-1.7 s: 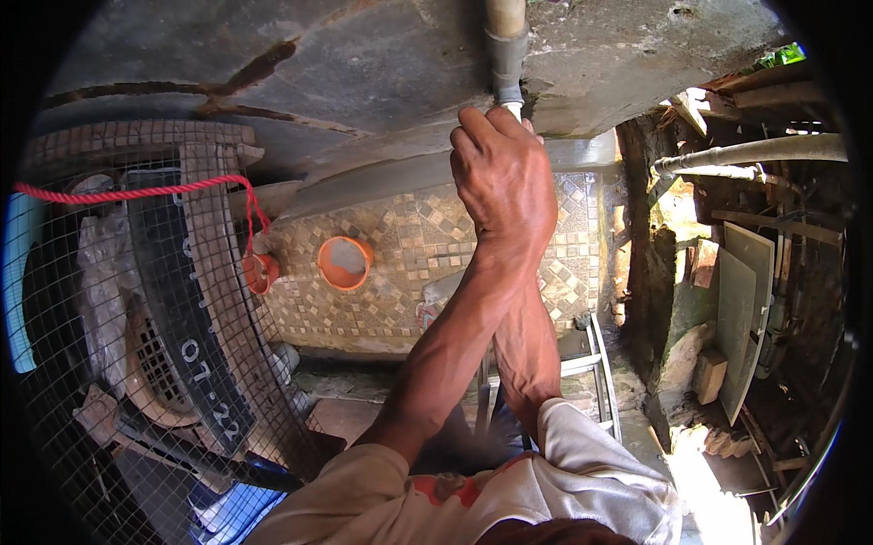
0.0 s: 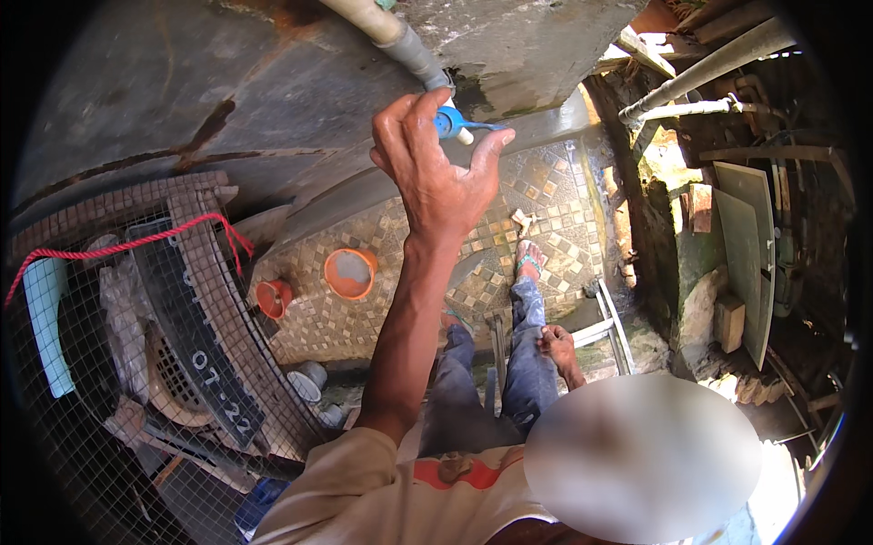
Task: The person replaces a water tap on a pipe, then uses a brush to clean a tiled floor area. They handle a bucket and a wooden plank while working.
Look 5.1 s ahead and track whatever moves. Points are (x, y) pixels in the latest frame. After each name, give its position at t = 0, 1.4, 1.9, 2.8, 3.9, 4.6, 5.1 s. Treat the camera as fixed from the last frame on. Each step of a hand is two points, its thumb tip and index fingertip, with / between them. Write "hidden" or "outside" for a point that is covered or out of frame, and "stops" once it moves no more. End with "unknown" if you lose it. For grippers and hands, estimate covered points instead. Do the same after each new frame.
tap with blue handle: (453, 124) (417, 122) hidden hidden (438, 140) stops
white plastic tap: (522, 221) (522, 221) (522, 221) (557, 242) (560, 252) hidden hidden
left hand: (506, 138)/(444, 95) (466, 133)/(421, 84) (470, 151)/(439, 108) (462, 405)/(450, 374) (456, 376)/(446, 355) (446, 383)/(439, 372) (442, 368)/(440, 358)
right hand: (543, 327)/(541, 332) (532, 254)/(537, 250) (522, 233)/(524, 220) (554, 253)/(563, 245) (505, 344)/(531, 302) (536, 312)/(532, 305) (556, 99)/(517, 114)

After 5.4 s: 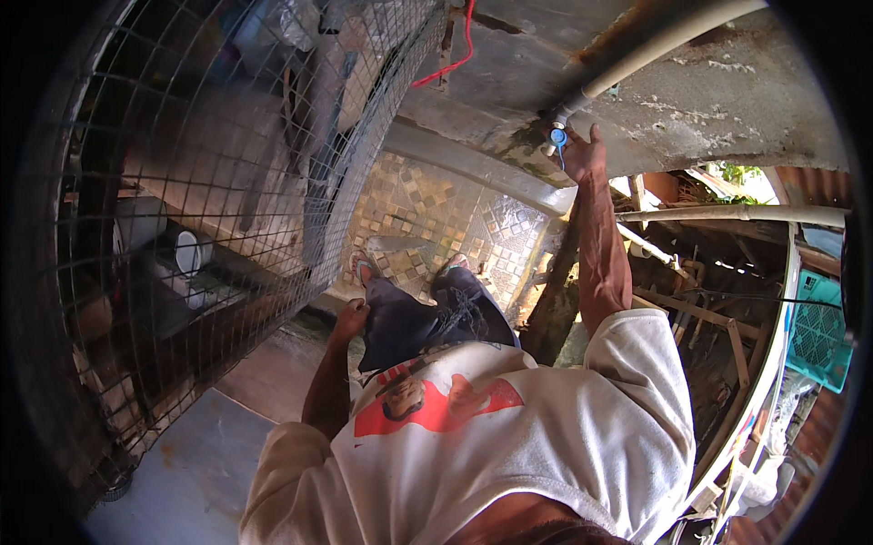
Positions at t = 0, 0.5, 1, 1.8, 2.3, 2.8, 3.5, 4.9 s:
left hand: (367, 305)/(362, 300) (373, 310)/(368, 308) (384, 301)/(376, 301) (364, 302)/(357, 303) (320, 289)/(317, 289) (304, 320)/(317, 335) (278, 315)/(300, 318) (118, 184)/(131, 178)
right hand: (593, 124)/(559, 124) (610, 145)/(580, 138) (499, 302)/(490, 311) (471, 292)/(474, 293) (430, 270)/(430, 263) (385, 260)/(404, 260) (277, 261)/(282, 226) (272, 221)/(279, 212)

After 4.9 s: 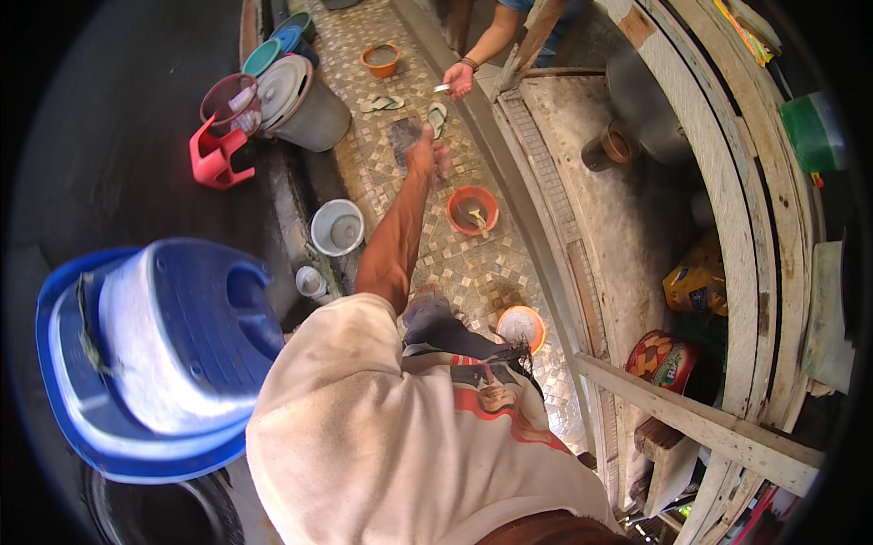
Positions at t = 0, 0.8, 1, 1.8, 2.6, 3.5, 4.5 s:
small white tape roll: (442, 89) (430, 104) (431, 154) (501, 349) (491, 329) (533, 385) hidden
left hand: (427, 127)/(436, 138) (423, 102)/(424, 111) (423, 152)/(425, 158) (500, 338)/(502, 331) (493, 318)/(490, 319) (527, 384)/(530, 379) (613, 280)/(611, 267)
right hand: (518, 376)/(521, 367) (477, 406)/(483, 405) (556, 462)/(570, 477) (505, 473)/(501, 475) (506, 481)/(505, 485) (519, 407)/(525, 398) (469, 425)/(453, 421)

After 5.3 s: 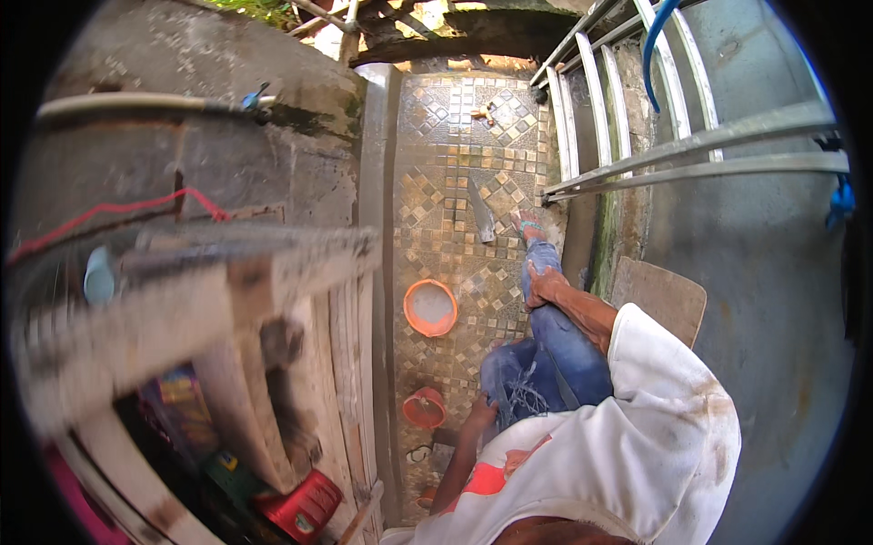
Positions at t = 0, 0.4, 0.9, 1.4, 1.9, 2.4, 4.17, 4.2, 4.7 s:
white plastic tap: (483, 114) (483, 114) (483, 114) (483, 114) (501, 142) (499, 226) hidden hidden hidden
small white tape roll: hidden hidden hidden hidden hidden hidden (315, 493) (317, 500) (325, 527)
left hand: (503, 396)/(493, 387) (542, 395)/(521, 382) (545, 347)/(521, 343) unknown
right hand: (536, 279)/(538, 278) (525, 205)/(530, 206) (510, 140)/(505, 126) (510, 139)/(504, 125) (512, 155)/(514, 155) (507, 243)/(506, 240) (520, 278)/(516, 268) (522, 277)/(518, 268) (526, 289)/(523, 280)

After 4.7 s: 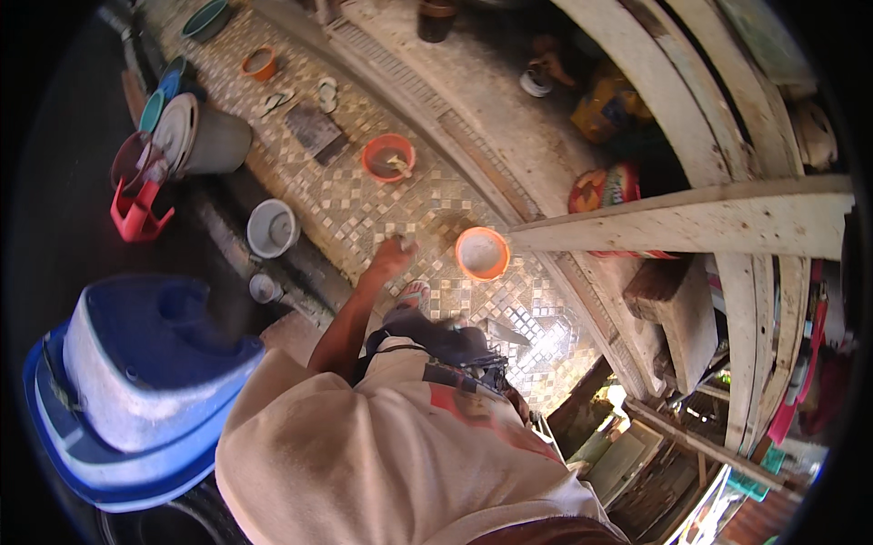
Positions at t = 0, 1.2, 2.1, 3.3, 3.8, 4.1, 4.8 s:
wooden-handled pointed trowel: (400, 166) (400, 166) (400, 166) (405, 167) (396, 166) (397, 172) (473, 215)
left hand: (415, 243)/(404, 245) (398, 286)/(386, 271) (380, 279)/(353, 268) (421, 284)/(413, 278) (412, 272)/(404, 265) (408, 243)/(401, 234) (446, 231)/(445, 227)
right hand: (502, 378)/(502, 375) (489, 324)/(488, 322) (437, 289)/(440, 282) (416, 180)/(427, 167) (413, 174)/(410, 179) (409, 180)/(408, 188) (479, 233)/(485, 230)

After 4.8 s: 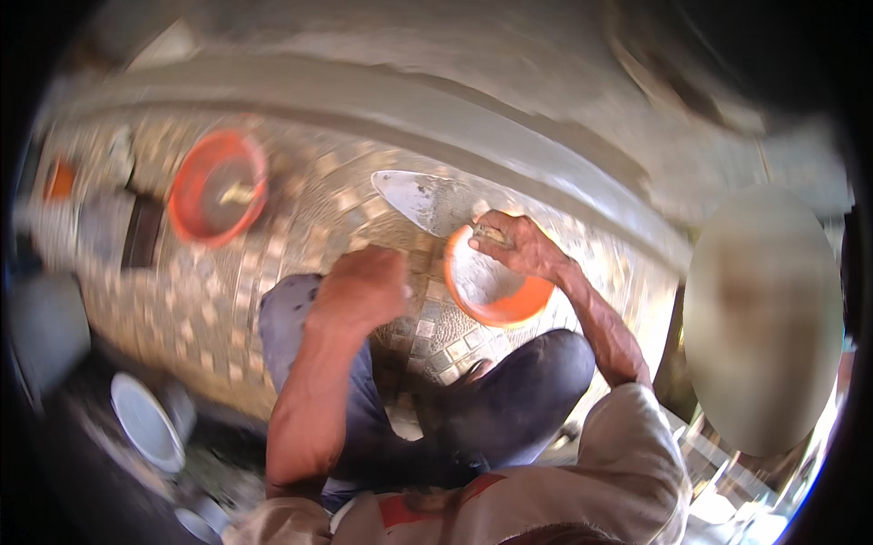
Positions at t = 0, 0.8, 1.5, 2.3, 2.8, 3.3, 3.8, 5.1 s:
wooden-handled pointed trowel: (443, 213) (543, 283) (543, 289) (519, 313) (532, 301) (530, 294) (609, 278) (672, 249)
orange bucket of cement: (496, 275) (483, 262) (530, 287) (528, 286) (498, 263) (491, 265) (486, 269) (487, 274)
left hand: (402, 290)/(392, 280) (443, 217)/(428, 224) (522, 246)/(514, 246) (518, 248)/(517, 242) (462, 211)/(455, 220) (449, 224)/(450, 228) (440, 226)/(443, 229) (440, 232)/(442, 239)
right hand: (478, 245)/(480, 226) (547, 317)/(550, 302) (543, 312)/(548, 313) (523, 332)/(524, 335) (532, 317)/(519, 318) (531, 312)/(522, 313) (611, 295)/(593, 300) (651, 266)/(654, 265)

